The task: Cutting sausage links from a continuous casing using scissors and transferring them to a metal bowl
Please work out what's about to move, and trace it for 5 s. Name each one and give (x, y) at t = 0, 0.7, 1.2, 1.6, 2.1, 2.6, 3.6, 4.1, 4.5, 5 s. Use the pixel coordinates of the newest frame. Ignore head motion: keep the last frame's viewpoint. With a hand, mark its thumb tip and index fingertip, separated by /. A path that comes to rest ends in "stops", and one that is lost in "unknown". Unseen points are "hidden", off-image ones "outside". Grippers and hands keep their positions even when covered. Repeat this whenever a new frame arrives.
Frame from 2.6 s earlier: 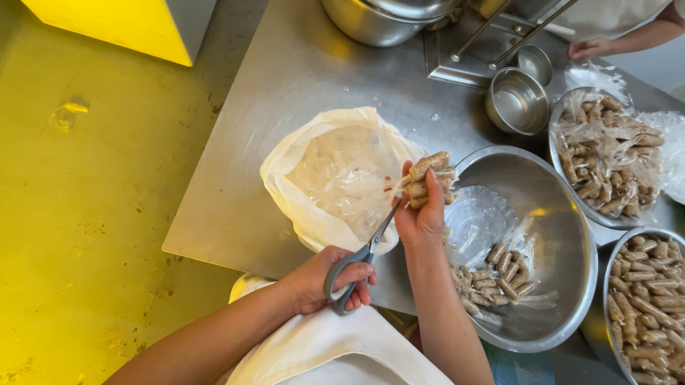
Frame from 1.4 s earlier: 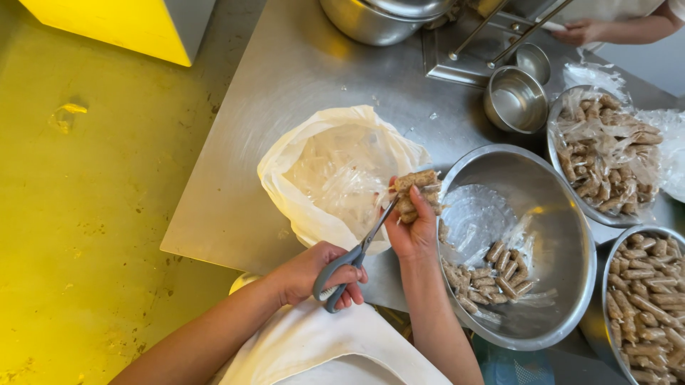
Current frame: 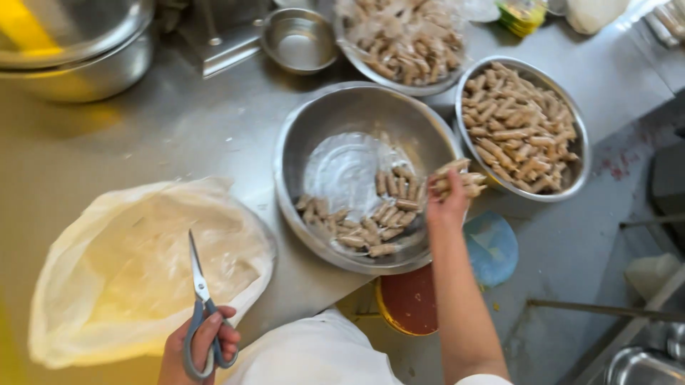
grey-handled scissors: (203, 305) (276, 249) (280, 257) (280, 259) (278, 263) (283, 263) (293, 262) (277, 273) (263, 284) (241, 300)
bunch of sausage links: (456, 181) (546, 169) hidden hidden hidden hidden hidden hidden hidden hidden
bunch of sausage links: hidden hidden (407, 183) (400, 179) (391, 172) (382, 181) (374, 178) (388, 160) (407, 150) (289, 186)
left hand: (217, 314)/(233, 313) (291, 254)/(296, 257) (296, 262)/(300, 264) (296, 265)/(300, 266) (295, 270)/(297, 270) (299, 271)/(298, 271) (308, 273)/(305, 271) unknown
right hand: (450, 170)/(455, 172) (534, 155)/(545, 150) (406, 215)/(403, 197) (395, 189)/(402, 185) (391, 180)/(399, 173) (379, 189)/(393, 169) (375, 187)/(375, 171) (379, 157)/(379, 141) (364, 157)/(364, 137) (288, 215)/(279, 184)

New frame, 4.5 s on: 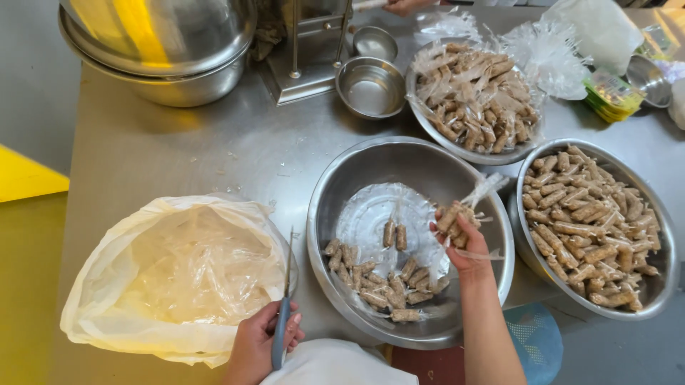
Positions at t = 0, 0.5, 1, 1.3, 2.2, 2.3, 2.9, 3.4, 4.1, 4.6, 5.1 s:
grey-handled scissors: (273, 322) (248, 334) (209, 358) (199, 358) (192, 361) (191, 361) (191, 366) (180, 379) (194, 373) (188, 372) (191, 365)
bunch of sausage links: (455, 222) (325, 231) (274, 266) (262, 275) (249, 266) (250, 264) (228, 254) (245, 219) (244, 222) (244, 228) (243, 236)
right hand: (408, 218)/(413, 197) (316, 259)/(316, 225) (271, 292)/(266, 255) (263, 297)/(256, 267) (263, 275)/(260, 259) (265, 274)/(261, 260) (223, 273)/(225, 262) (236, 212)/(244, 201) (232, 217)/(242, 201) (234, 222)/(244, 206) (236, 229)/(245, 217)

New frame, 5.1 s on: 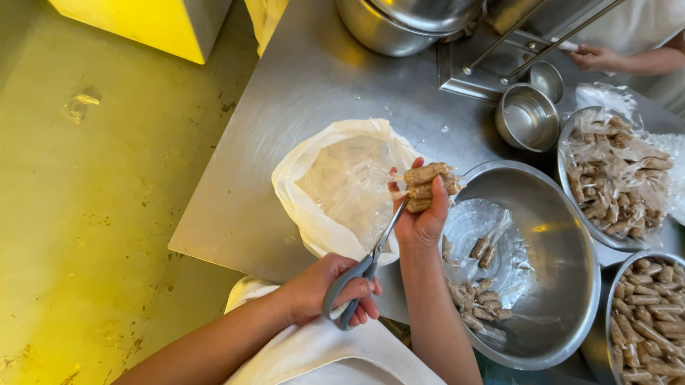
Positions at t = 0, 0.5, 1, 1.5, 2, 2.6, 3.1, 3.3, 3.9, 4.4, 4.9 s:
grey-handled scissors: (369, 262) (364, 254) (356, 253) (352, 263) (334, 252) (334, 198) (255, 139) (263, 180) (289, 166) (350, 200) (358, 213)
bowl lined with white plastic bag: (345, 190) (345, 190) (345, 190) (345, 190) (345, 190) (345, 190) (345, 190) (348, 194) (359, 193) stops
bunch of sausage links: (429, 186) (419, 193) (418, 195) (409, 204) (432, 212) outside hidden hidden hidden hidden hidden
bunch of sausage links: hidden hidden hidden hidden hidden hidden hidden hidden (442, 244) (429, 236) (470, 241)
left hand: (373, 284)/(376, 294) (372, 272)/(371, 287) (367, 270)/(363, 286) (359, 278)/(359, 289) (345, 263)/(346, 273) (340, 220)/(345, 225) (277, 156)/(260, 132) (283, 183)/(258, 167) (308, 192)/(294, 164) (360, 223)/(352, 192) (366, 235)/(356, 206)
right hand: (436, 178)/(439, 172) (425, 183)/(430, 178) (425, 184)/(430, 181) (413, 189)/(415, 189) (426, 206)/(441, 206) outside (496, 253)/(512, 235) (398, 244)/(422, 208) (493, 257)/(488, 249) (417, 250)/(425, 236) (466, 245)/(474, 243)

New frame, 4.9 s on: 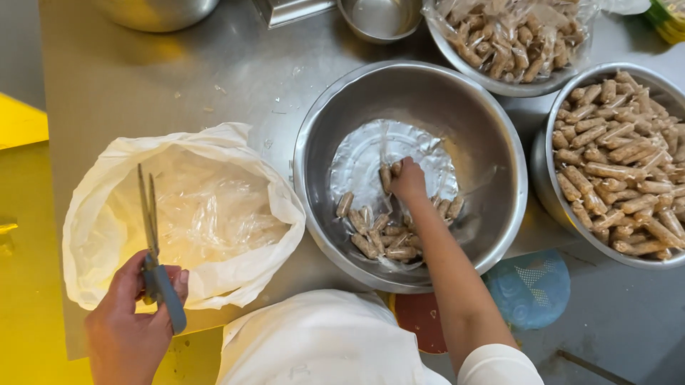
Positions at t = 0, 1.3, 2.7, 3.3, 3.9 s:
grey-handled scissors: (153, 263) (206, 263) (192, 312) (180, 307) (184, 308)
bunch of sausage links: (393, 173) (456, 150) (224, 227) (187, 261) (215, 238)
left hand: (179, 279)/(149, 256) (222, 279)/(200, 253) (195, 341)/(187, 335) (185, 340)/(178, 342) (186, 339)/(193, 338)
right hand: (396, 178)/(404, 170) (439, 170)/(454, 160) (259, 239)/(241, 198) (236, 259)/(198, 221) (249, 229)/(226, 202)

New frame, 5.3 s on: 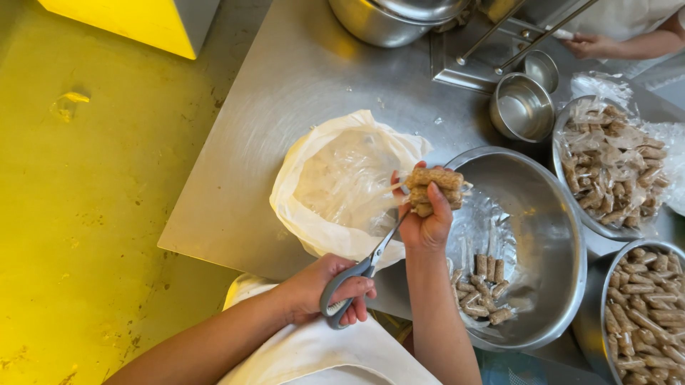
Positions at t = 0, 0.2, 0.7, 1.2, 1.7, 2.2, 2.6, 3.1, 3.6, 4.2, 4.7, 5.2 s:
grey-handled scissors: (367, 265) (367, 266) (365, 261) (357, 254) (351, 252) (352, 261) (338, 259) (367, 242) (390, 229) (416, 248) stops
bunch of sausage links: (436, 189) (439, 191) (424, 196) (419, 203) (414, 201) (415, 197) (421, 203) (641, 356) hidden hidden hidden hidden
bunch of sausage links: hidden hidden hidden hidden hidden (489, 270) (489, 270) (489, 270) (489, 270) (486, 266) (548, 244) (490, 265)
left hand: (374, 284)/(370, 297) (373, 287)/(373, 301) (369, 283)/(372, 295) (366, 267)/(366, 282) (359, 265)/(360, 280) (358, 281)/(360, 292) (346, 272)/(347, 284) unknown
right hand: (429, 185)/(444, 174) (435, 187)/(444, 176) (419, 192)/(433, 182) (419, 195)/(427, 187) (409, 197)/(419, 189) (421, 189)/(423, 187) (422, 199)/(422, 194) (641, 332)/(653, 354) (660, 304)/(672, 313) (479, 264)/(504, 265) (544, 249)/(563, 234) (495, 277)/(497, 262)

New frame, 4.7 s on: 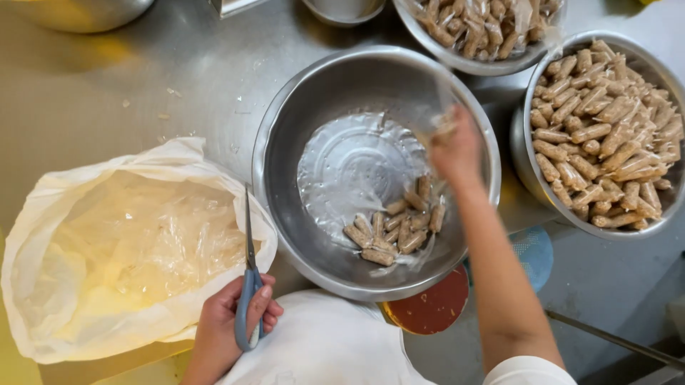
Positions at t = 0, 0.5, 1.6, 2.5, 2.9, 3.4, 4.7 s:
grey-handled scissors: (252, 273) (254, 274) (193, 337) (120, 384) (135, 362) (146, 358) (157, 346)
bunch of sausage links: (442, 128) (402, 184) (256, 224) (193, 261) (180, 273) (206, 235) (208, 243)
left hand: (269, 288)/(274, 284) (271, 291)/(277, 287) (193, 374)/(199, 374) outside outside outside (169, 372)/(187, 366)
right hand: (439, 139)/(451, 108) (411, 195)/(407, 177) (247, 251)/(235, 222) (222, 251)/(167, 244) (197, 255)/(152, 256) (212, 223)/(194, 218) (218, 237)/(197, 229)

